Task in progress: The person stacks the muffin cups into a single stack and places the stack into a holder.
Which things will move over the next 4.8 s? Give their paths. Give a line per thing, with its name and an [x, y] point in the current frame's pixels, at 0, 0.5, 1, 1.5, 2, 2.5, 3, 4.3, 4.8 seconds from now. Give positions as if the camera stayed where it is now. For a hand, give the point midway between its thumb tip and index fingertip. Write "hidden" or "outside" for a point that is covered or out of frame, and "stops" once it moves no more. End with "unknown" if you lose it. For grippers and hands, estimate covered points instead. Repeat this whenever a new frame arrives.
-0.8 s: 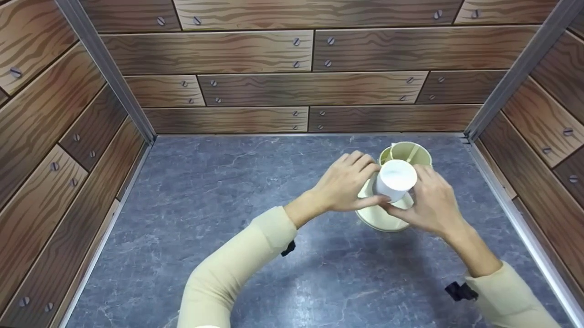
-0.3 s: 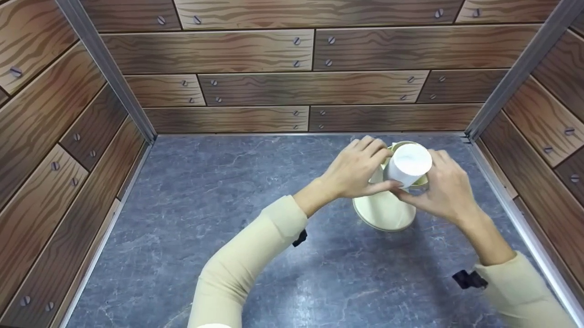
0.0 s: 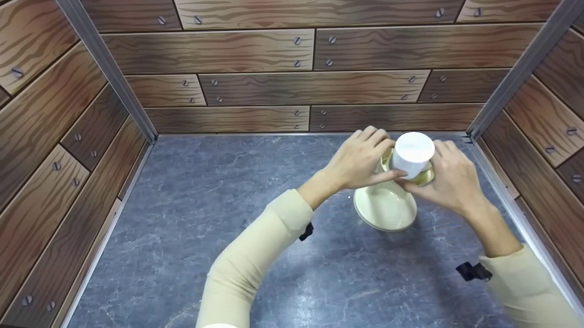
stack of white muffin cups: [412, 155] [423, 147] [422, 143] [426, 140] [425, 143] [423, 146] stops
left hand: [404, 166] [413, 158] [414, 155] [417, 152] [417, 154] [415, 156] stops
right hand: [416, 171] [423, 161] [423, 158] [426, 155] [425, 156] [424, 159] stops

